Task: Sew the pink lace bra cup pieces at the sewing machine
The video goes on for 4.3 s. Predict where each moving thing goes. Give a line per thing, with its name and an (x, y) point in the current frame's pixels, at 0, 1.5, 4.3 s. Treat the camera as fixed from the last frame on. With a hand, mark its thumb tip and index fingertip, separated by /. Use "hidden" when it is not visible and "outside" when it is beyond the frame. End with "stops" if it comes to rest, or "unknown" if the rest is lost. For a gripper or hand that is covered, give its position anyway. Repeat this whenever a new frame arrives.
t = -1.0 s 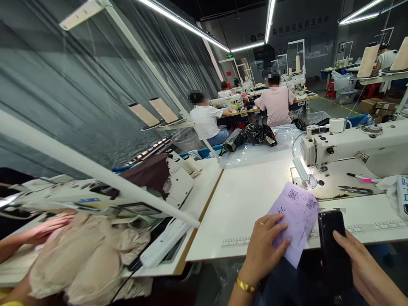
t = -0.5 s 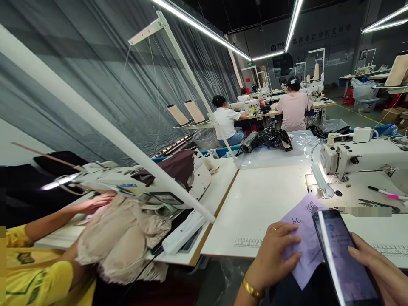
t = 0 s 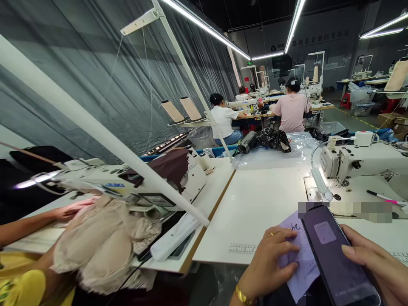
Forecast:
purple paper ticket: (300, 255) (303, 243) outside
dark smartphone: (335, 255) (345, 253) hidden
left hand: (292, 268)/(301, 253) (294, 259)/(300, 249) outside
right hand: (341, 242)/(322, 225) (360, 244)/(339, 230) outside

